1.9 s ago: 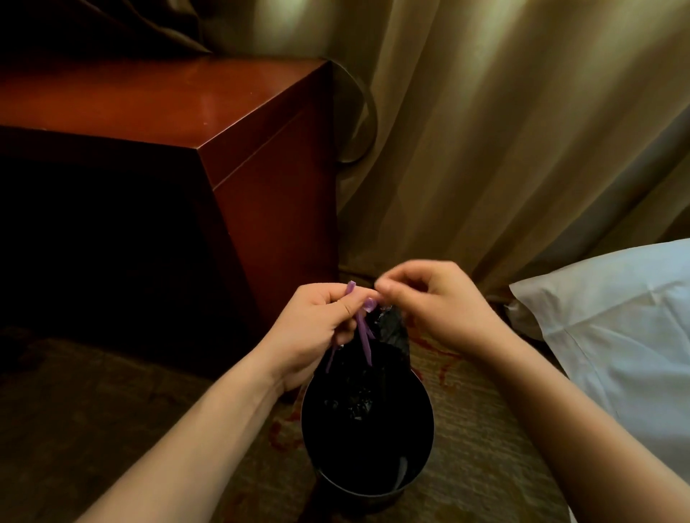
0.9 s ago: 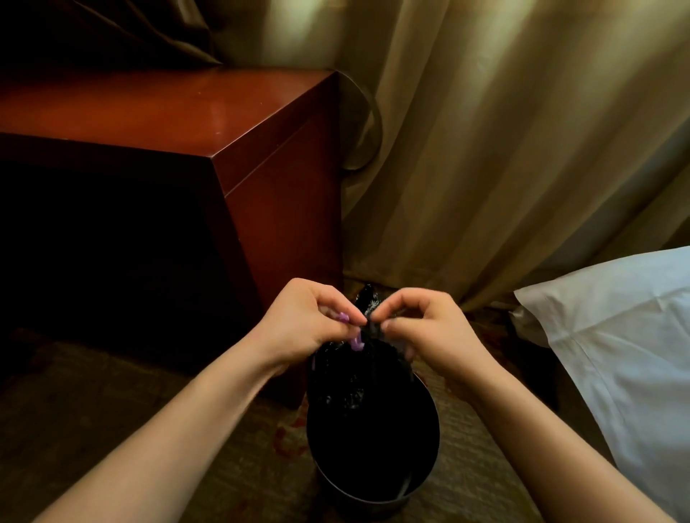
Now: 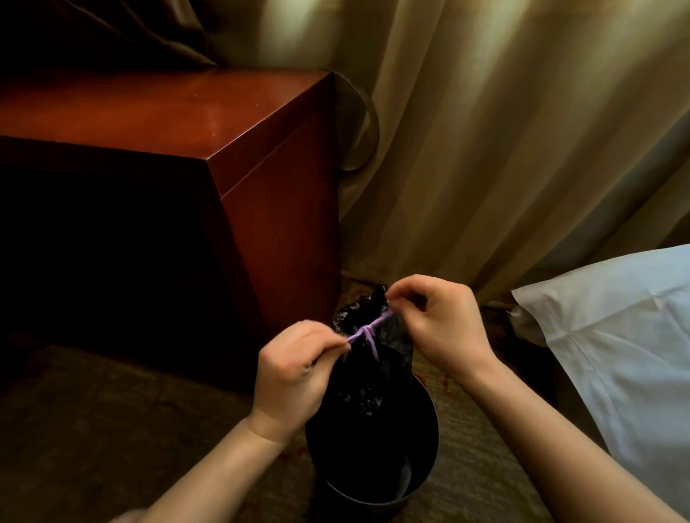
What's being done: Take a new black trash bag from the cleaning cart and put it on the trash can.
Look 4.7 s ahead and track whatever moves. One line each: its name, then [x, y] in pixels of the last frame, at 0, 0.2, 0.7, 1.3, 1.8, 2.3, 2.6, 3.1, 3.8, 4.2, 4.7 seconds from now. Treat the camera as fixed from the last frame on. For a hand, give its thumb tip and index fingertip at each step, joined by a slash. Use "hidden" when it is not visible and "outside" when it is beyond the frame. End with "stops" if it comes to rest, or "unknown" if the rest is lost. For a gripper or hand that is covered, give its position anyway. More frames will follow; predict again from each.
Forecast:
black trash bag with purple drawstring: [369, 377] [372, 394] [376, 397] [374, 405] [373, 404] [370, 396] [366, 370] [386, 4] hidden hidden hidden
left hand: [343, 340]/[345, 343] [302, 382]/[305, 384] [299, 371]/[301, 369] [383, 387]/[365, 323] [366, 374]/[367, 345] [372, 353]/[367, 337] [367, 320]/[362, 300] outside unknown
right hand: [395, 299]/[384, 296] [449, 311]/[436, 307] [434, 331]/[426, 325] [382, 397]/[374, 313] [377, 372]/[377, 354] [374, 354]/[378, 354] [373, 321]/[378, 318] outside unknown

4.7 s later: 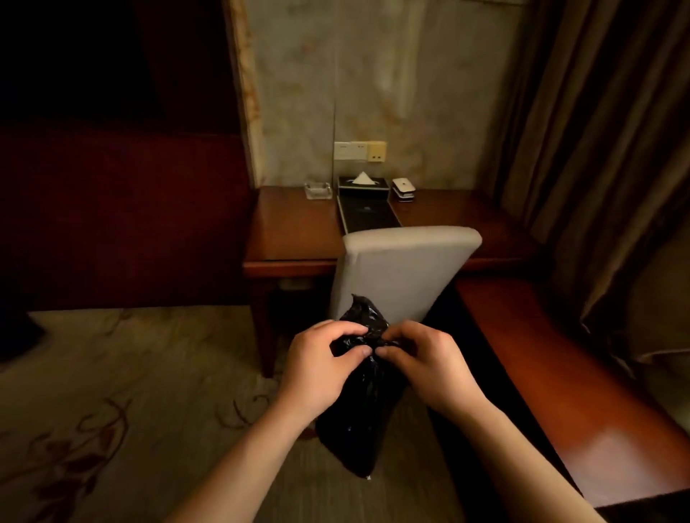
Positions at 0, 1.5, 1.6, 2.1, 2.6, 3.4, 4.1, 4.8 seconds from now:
black trash bag with purple drawstring: [361, 394] outside outside outside hidden outside outside outside
left hand: [367, 348]/[367, 329] outside outside unknown
right hand: [377, 350]/[381, 344] outside outside unknown

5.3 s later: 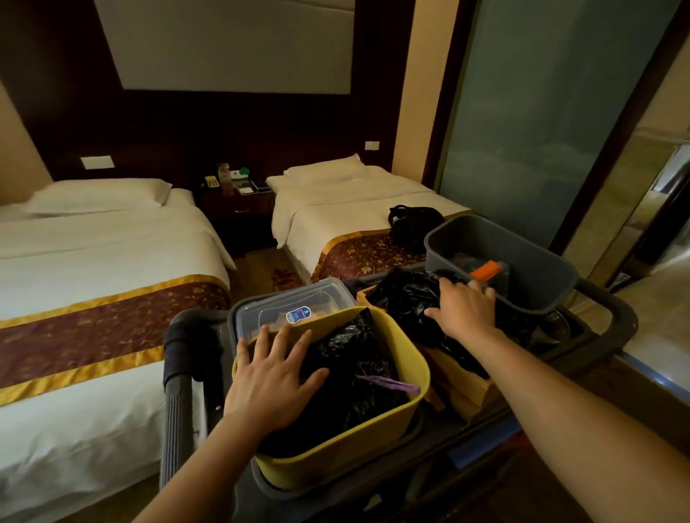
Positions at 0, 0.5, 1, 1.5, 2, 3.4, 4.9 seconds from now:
crumpled black trash bag: [423, 304] [421, 289] [342, 266] [224, 349] outside outside outside
left hand: [325, 366]/[309, 324] [324, 365]/[308, 323] [308, 299]/[287, 266] [122, 363]/[115, 359] outside unknown
right hand: [425, 305]/[443, 284] [435, 281]/[442, 292] [380, 243]/[368, 238] [279, 269]/[290, 266] [32, 442]/[60, 447] outside outside

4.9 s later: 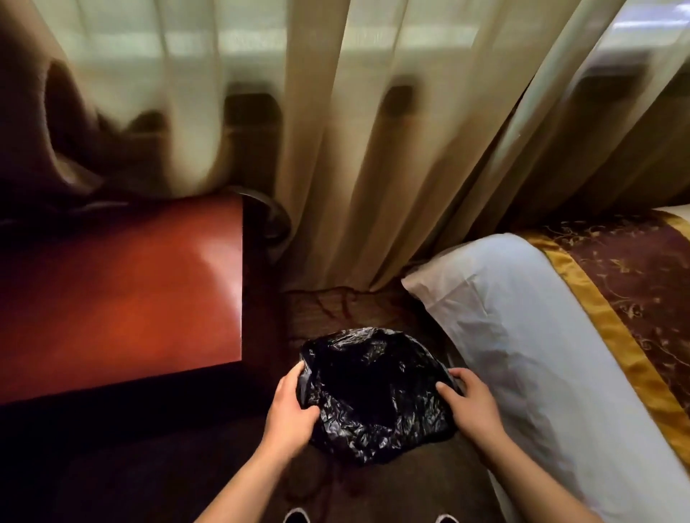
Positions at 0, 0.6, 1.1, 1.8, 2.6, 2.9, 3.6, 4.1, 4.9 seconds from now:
crumpled black trash bag: [374, 394] [354, 397] [347, 413] [358, 399] [361, 408] [361, 409] [358, 409] [355, 407] [358, 403]
left hand: [315, 412]/[305, 363] [315, 415]/[306, 381] [313, 418]/[306, 385] [311, 417]/[304, 388] [359, 455]/[315, 404] [360, 455]/[321, 405] [333, 442]/[299, 421] [322, 441]/[325, 441] [330, 413]/[306, 401]
right hand: [437, 384]/[439, 377] [393, 383]/[394, 375] [352, 409]/[339, 371] [367, 364]/[369, 357] [368, 381]/[365, 366] [375, 395]/[380, 360] [390, 396]/[384, 359] [366, 364]/[362, 364] [373, 366]/[369, 364]

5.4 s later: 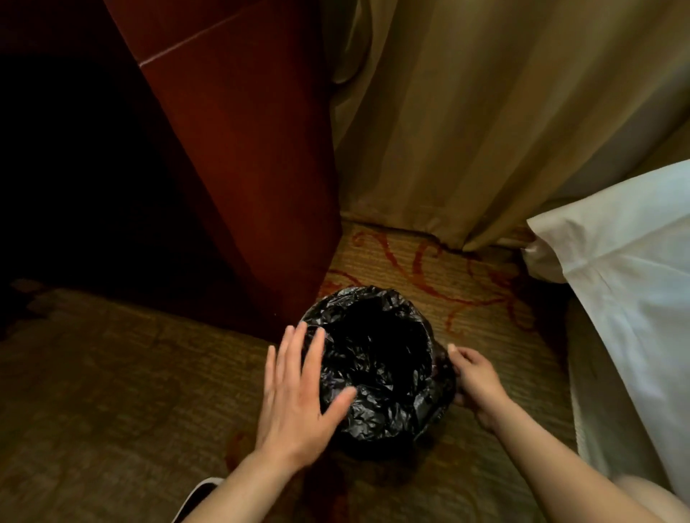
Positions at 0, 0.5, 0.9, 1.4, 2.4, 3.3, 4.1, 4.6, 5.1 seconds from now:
crumpled black trash bag: [374, 364] [378, 366] [373, 369] [362, 357] [372, 364] stops
left hand: [351, 385]/[320, 327] [351, 449]/[346, 391] [359, 404]/[324, 399] [435, 396]/[411, 340] [350, 382]/[351, 327] [348, 379]/[349, 334] stops
right hand: [444, 344]/[440, 351] [443, 387]/[443, 362] [431, 430]/[423, 367] [448, 404]/[443, 408] [448, 432]/[443, 417] [448, 401]/[443, 394] [440, 394]/[441, 386] [441, 391]/[435, 388] [432, 404]/[429, 403]

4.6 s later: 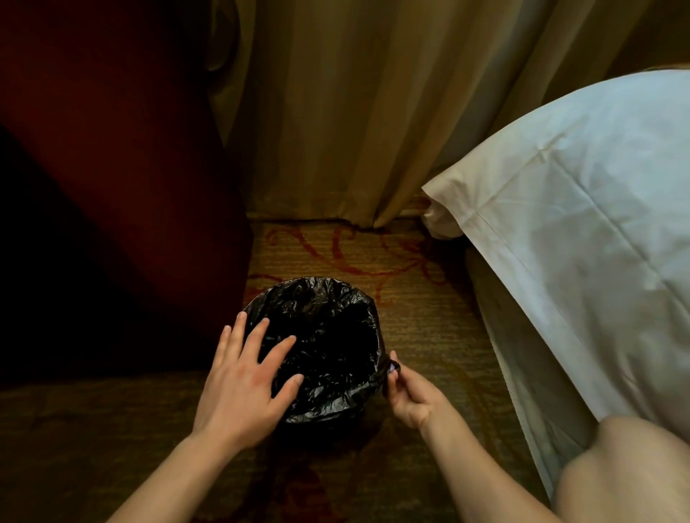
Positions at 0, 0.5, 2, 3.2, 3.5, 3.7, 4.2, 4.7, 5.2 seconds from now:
left hand: [298, 371]/[291, 330] [297, 370]/[292, 330] [295, 373]/[292, 339] [293, 371]/[289, 333] [290, 360]/[268, 308] [280, 351]/[245, 304] [265, 327]/[241, 288] [261, 307]/[240, 255] unknown
right hand: [389, 357]/[383, 356] [385, 371]/[381, 372] [372, 371]/[369, 363] [392, 340]/[383, 333] [371, 307]/[370, 294] [363, 314]/[357, 314] [347, 291]/[363, 264] [330, 268]/[342, 230] unknown

